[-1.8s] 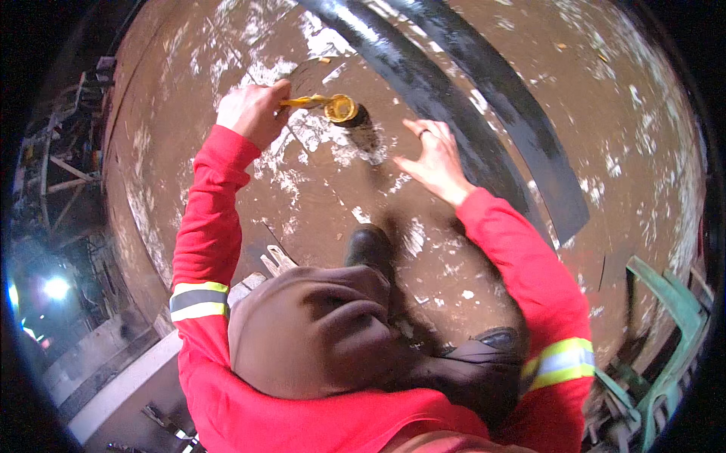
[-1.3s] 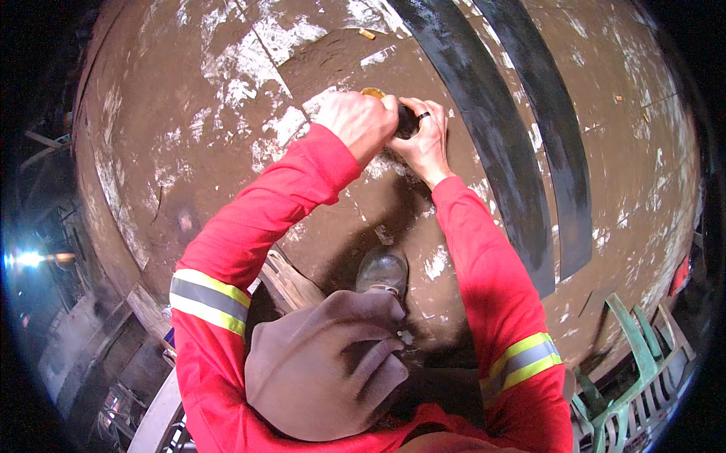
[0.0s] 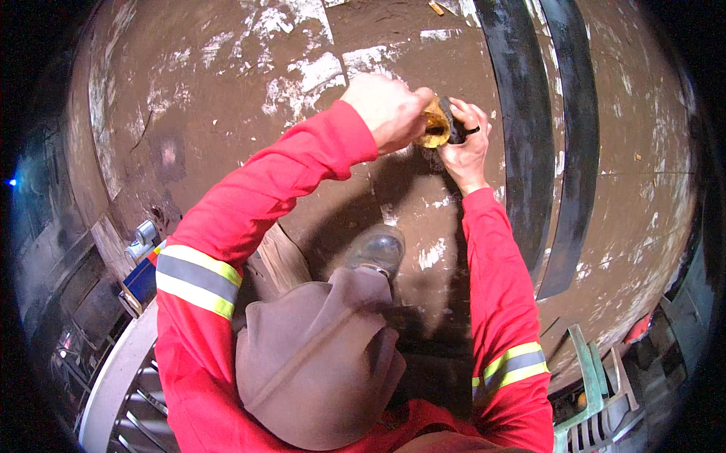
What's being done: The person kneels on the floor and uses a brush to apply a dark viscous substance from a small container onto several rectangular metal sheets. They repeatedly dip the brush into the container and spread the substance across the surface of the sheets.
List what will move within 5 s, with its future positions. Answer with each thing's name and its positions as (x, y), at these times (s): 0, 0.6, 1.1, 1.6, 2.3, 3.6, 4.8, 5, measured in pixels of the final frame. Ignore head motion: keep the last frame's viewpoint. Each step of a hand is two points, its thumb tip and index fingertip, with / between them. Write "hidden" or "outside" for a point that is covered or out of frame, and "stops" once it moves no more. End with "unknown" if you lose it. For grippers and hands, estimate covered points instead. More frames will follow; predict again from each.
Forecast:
yellow-handled paintbrush: (430, 120) (409, 126) (387, 133) (479, 183) (522, 301) (502, 304) (535, 247) (530, 274)
left hand: (422, 119)/(410, 107) (398, 128)/(378, 138) (345, 139)/(334, 149) (447, 208)/(434, 190) (508, 306)/(515, 301) (497, 304)/(497, 297) (525, 255)/(533, 241) (522, 277)/(524, 269)
right hand: (439, 129)/(452, 109) (431, 129)/(456, 114) (418, 133)/(446, 111) (440, 189)/(462, 172) (492, 311)/(497, 302) (492, 321)/(504, 306) stops

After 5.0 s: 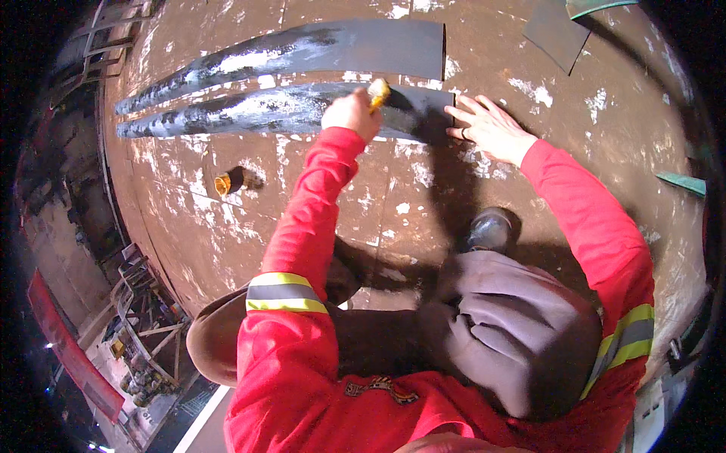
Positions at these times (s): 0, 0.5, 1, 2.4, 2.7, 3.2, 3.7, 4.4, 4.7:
yellow-handled paintbrush: (377, 97) (330, 104) (398, 137) (306, 95) (377, 103) (312, 134) (409, 144) (370, 93) (411, 99)
left hand: (374, 111)/(362, 108) (326, 115)/(311, 114) (389, 149)/(374, 151) (299, 103)/(292, 102) (373, 115)/(363, 113) (307, 144)/(290, 147) (405, 158)/(387, 158) (367, 103)/(361, 105) (405, 109)/(386, 110)

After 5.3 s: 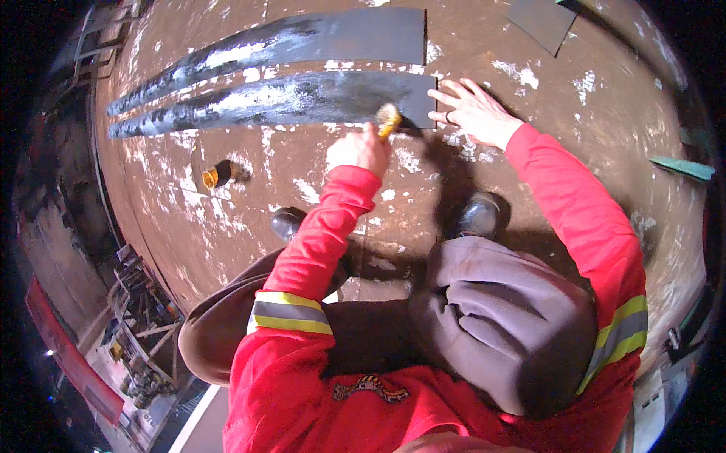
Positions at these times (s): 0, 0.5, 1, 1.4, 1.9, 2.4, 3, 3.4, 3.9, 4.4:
yellow-handled paintbrush: (387, 125) (297, 111) (322, 100) (145, 181) (198, 191) (202, 187) (209, 186) (214, 186) (220, 186) (222, 189)
left hand: (386, 142)/(366, 136) (298, 124)/(281, 129) (319, 107)/(300, 108) (138, 191)/(131, 191) (194, 195)/(191, 193) (203, 195)/(199, 193) (221, 188)/(214, 185) (206, 196)/(201, 196) (220, 189)/(224, 194) (223, 194)/(227, 202)
right hand: (468, 132)/(437, 117) (471, 127)/(435, 113) (459, 129)/(438, 116) (412, 124)/(384, 108) (241, 176)/(227, 152) (240, 177)/(223, 160) (242, 172)/(224, 161) stops

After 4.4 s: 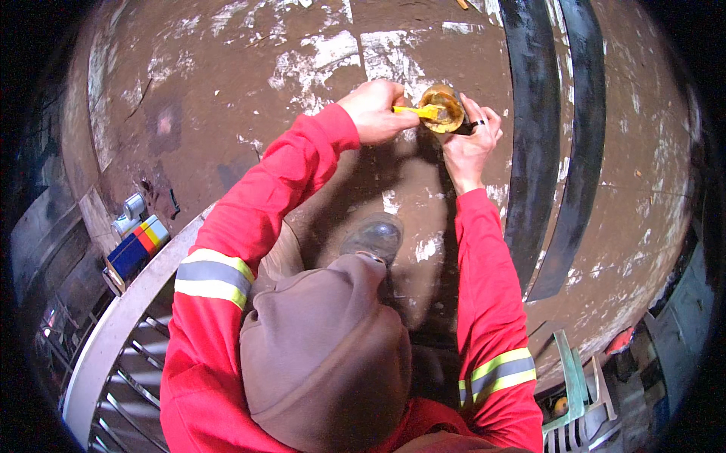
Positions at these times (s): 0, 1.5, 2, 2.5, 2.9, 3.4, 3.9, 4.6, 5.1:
yellow-handled paintbrush: (423, 112) (496, 122) (562, 327) (506, 297) (486, 293) (510, 302) (513, 299) (510, 311) (508, 312)
small dark container with yellow-stained rim: (445, 111) (427, 95) stops
left hand: (411, 116)/(390, 116) (428, 139)/(425, 131) (550, 339)/(554, 327) (486, 303)/(492, 299) (462, 305)/(467, 302) (491, 307)/(501, 305) (498, 299)/(503, 299) (496, 314)/(502, 311) (494, 315)/(502, 312)
right hand: (442, 125)/(461, 98) (449, 183)/(485, 155) (528, 328)/(531, 323) (510, 313)/(514, 301) (511, 313)/(513, 300) (516, 313)/(518, 303) (509, 314)/(514, 300) (508, 315)/(512, 303) (509, 309)/(516, 301)

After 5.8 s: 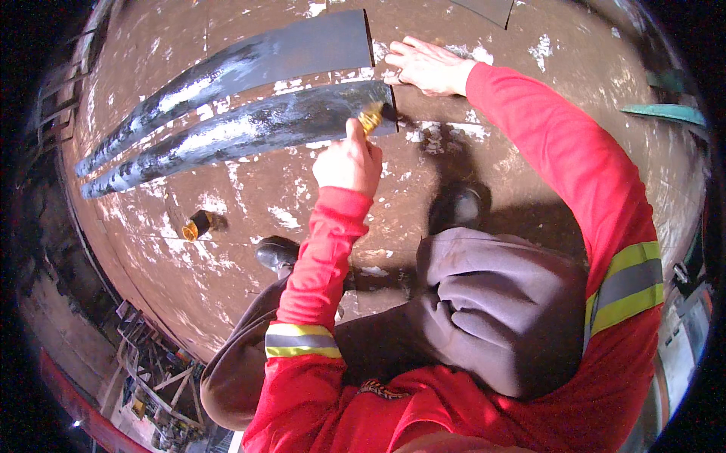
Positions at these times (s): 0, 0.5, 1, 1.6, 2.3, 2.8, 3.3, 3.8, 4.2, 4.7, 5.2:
yellow-handled paintbrush: (368, 122) (380, 128) (375, 127) (343, 97) (342, 100) (136, 195) (176, 273) (174, 287) (137, 346) (125, 383) (133, 431)
small dark container with yellow-stained rim: (196, 225) (196, 225) (196, 225) (196, 225) (196, 225) (196, 225) (196, 225) (198, 232) (141, 259) (62, 353) (96, 420)
left hand: (370, 145)/(359, 135) (375, 154)/(365, 141) (362, 150)/(359, 142) (328, 117)/(328, 104) (337, 119)/(337, 114) (129, 215)/(122, 212) (188, 283)/(192, 280) (186, 295)/(184, 286) (145, 352)/(140, 350) (128, 391)/(126, 383) (122, 432)/(131, 427)
right hand: (418, 85)/(391, 79) (419, 79)/(385, 77) (416, 78)/(384, 76) (408, 83)/(382, 79) (417, 80)/(395, 78) (407, 82)/(390, 74) (231, 201)/(229, 189) (212, 231)/(196, 216) (161, 263)/(137, 242) (74, 359)/(58, 340) (100, 418)/(96, 413)

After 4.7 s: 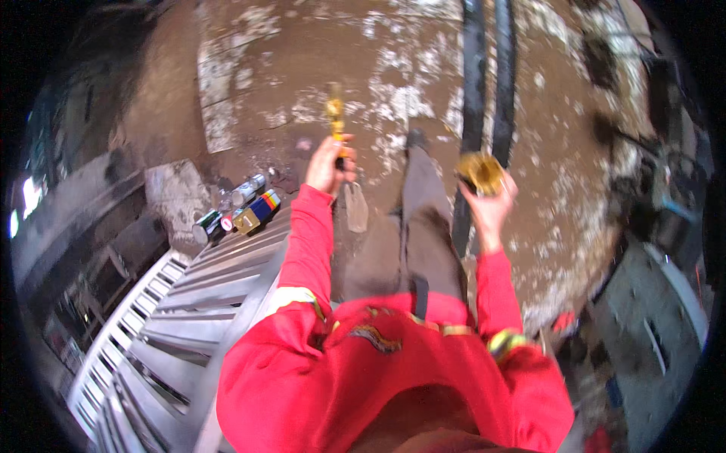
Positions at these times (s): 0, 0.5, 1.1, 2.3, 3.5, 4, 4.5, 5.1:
yellow-handled paintbrush: (337, 122) (144, 68) hidden (59, 133) (56, 204) (73, 227) (64, 242) (64, 240)
small dark container with yellow-stained rim: (481, 176) outside hidden (56, 127) (54, 198) (70, 223) (62, 237) (63, 237)
left hand: (335, 141)/(347, 138) (177, 84)/(162, 66) unknown
right hand: (461, 184)/(490, 170) outside unknown

